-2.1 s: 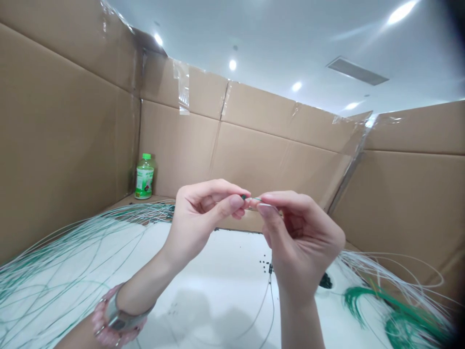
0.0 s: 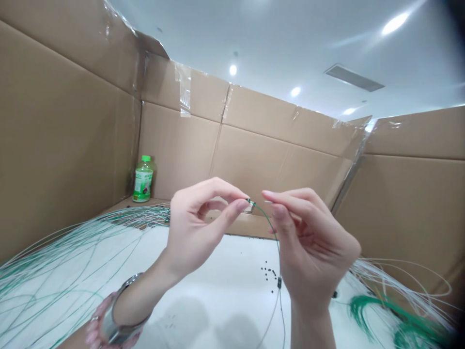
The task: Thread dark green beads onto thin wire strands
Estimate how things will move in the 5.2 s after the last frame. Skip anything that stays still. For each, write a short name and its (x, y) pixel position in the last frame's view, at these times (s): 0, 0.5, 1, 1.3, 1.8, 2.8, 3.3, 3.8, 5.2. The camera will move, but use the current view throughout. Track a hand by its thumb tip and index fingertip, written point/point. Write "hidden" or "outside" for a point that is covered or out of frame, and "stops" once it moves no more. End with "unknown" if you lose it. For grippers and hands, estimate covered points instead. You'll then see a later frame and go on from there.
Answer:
green and white wire strand pair: (280, 291) (274, 301) (276, 303) (282, 304) (278, 298) (276, 295) (281, 298) (278, 278) (350, 286)
dark green bead: (253, 205) (253, 206) (252, 206) (254, 209) (251, 204) (248, 211) (262, 234) (276, 256) hidden
left hand: (248, 204)/(249, 206) (247, 213)/(254, 209) (246, 212)/(255, 209) (246, 214)/(257, 212) (244, 210)/(254, 208) (237, 207)/(239, 219) (241, 209)/(242, 220) (243, 206)/(241, 215) unknown
right hand: (271, 207)/(265, 197) (261, 211)/(262, 215) (261, 214)/(260, 219) (264, 214)/(259, 219) (259, 214)/(261, 204) (250, 215)/(254, 193) (246, 215)/(247, 217) (257, 220)/(254, 215) (329, 197)/(327, 204)

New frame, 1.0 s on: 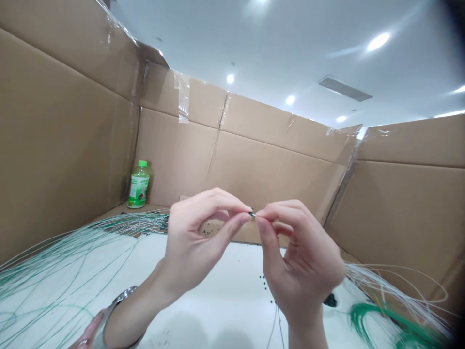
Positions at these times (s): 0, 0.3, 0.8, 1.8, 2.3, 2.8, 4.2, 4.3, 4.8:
green and white wire strand pair: (278, 316) (283, 317) (279, 311) (277, 306) (282, 309) (278, 288) (351, 296) (339, 294) hidden
dark green bead: (251, 214) (253, 217) (251, 212) (248, 219) (261, 242) (275, 265) hidden hidden hidden
left hand: (245, 220)/(254, 218) (245, 222)/(257, 220) (244, 218)/(253, 216) (236, 215)/(238, 226) (240, 216)/(241, 227) (241, 213)/(240, 222) unknown
right hand: (260, 222)/(260, 227) (264, 222)/(259, 227) (258, 222)/(260, 213) (249, 222)/(253, 200) (245, 222)/(246, 224) (256, 227)/(253, 222) (326, 205)/(324, 212) (313, 202)/(310, 209) (273, 218)/(272, 220)

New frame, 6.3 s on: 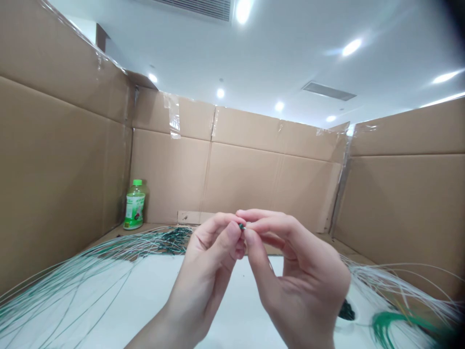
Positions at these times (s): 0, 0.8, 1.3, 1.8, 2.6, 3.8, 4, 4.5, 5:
green and white wire strand pair: (271, 265) (276, 301) (280, 330) (268, 332) (266, 344) (262, 336) (261, 335) (259, 335) (257, 335)
left hand: (242, 216)/(249, 225) (240, 228)/(249, 229) (243, 224)/(246, 228) (240, 220)/(242, 224) (238, 219)/(241, 225) (238, 218)/(240, 221) (239, 220)/(241, 222) (236, 219)/(239, 220) (239, 221)/(239, 224)
right hand: (247, 236)/(246, 237) (259, 239)/(252, 242) (249, 232)/(247, 242) (244, 232)/(243, 239) (240, 229)/(240, 234) (246, 223)/(239, 230) (248, 224)/(238, 235) (243, 223)/(238, 228) (246, 222)/(235, 233)

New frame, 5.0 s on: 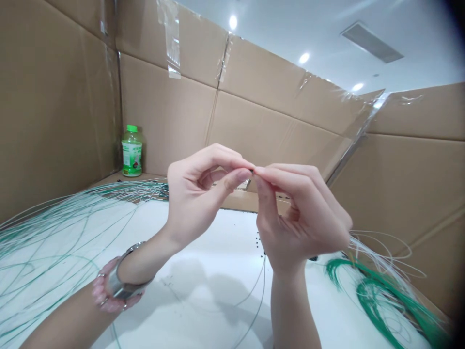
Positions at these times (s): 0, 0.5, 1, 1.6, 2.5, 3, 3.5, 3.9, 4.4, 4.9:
green and white wire strand pair: (264, 266) (263, 263) (259, 260) (263, 251) (337, 274) (336, 275) (304, 269) hidden (297, 312) hidden
dark green bead: (251, 171) (251, 167) (245, 169) (255, 219) (333, 249) (334, 248) hidden hidden hidden hidden
dark green bead: hidden hidden hidden hidden hidden hidden hidden (260, 172) (266, 183) (261, 176)
left hand: (256, 171)/(256, 174) (257, 172)/(255, 169) (246, 169)/(244, 171) (233, 158)/(234, 163) unknown
right hand: (262, 174)/(253, 181) (261, 174)/(265, 160) (252, 178)/(256, 162) (256, 218)/(248, 207) (308, 171)/(340, 184) (318, 170)/(329, 183) (302, 169)/(304, 171) (280, 188)/(289, 184) (268, 197)/(275, 189) (270, 193)/(281, 187)

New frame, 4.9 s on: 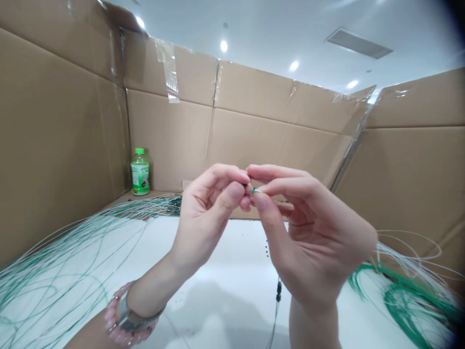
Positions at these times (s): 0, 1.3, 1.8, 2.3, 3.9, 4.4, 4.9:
green and white wire strand pair: (278, 303) (277, 290) (275, 287) (262, 290) hidden hidden (276, 305)
dark green bead: (245, 186) (251, 189) (249, 188) (247, 186) hidden hidden (278, 272)
right hand: (256, 200)/(259, 195) (253, 196)/(258, 208) (257, 195)/(253, 204) (258, 191)/(258, 201) unknown

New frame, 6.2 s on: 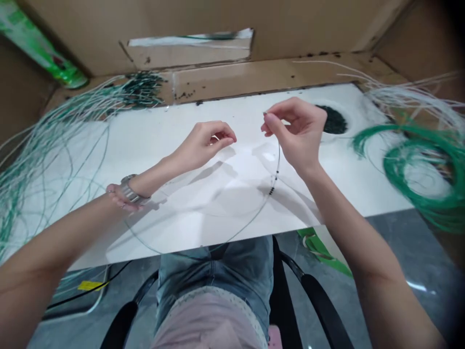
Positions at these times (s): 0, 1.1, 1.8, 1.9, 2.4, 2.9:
green and white wire strand pair: (270, 196) (229, 190) (229, 196) (227, 195) (224, 194) (223, 194)
dark green bead: (278, 172) (229, 181) (229, 187) (228, 186) (225, 186) (224, 187)
left hand: (231, 141)/(234, 144) (205, 149)/(208, 152) (202, 148)/(206, 158) (202, 149)/(207, 158) (205, 154)/(200, 153) (203, 159)/(196, 156)
right hand: (261, 115)/(263, 121) (208, 155)/(209, 157) (208, 155)/(207, 157) (208, 155)/(206, 157) (208, 159)/(205, 160) (207, 163)/(204, 163)

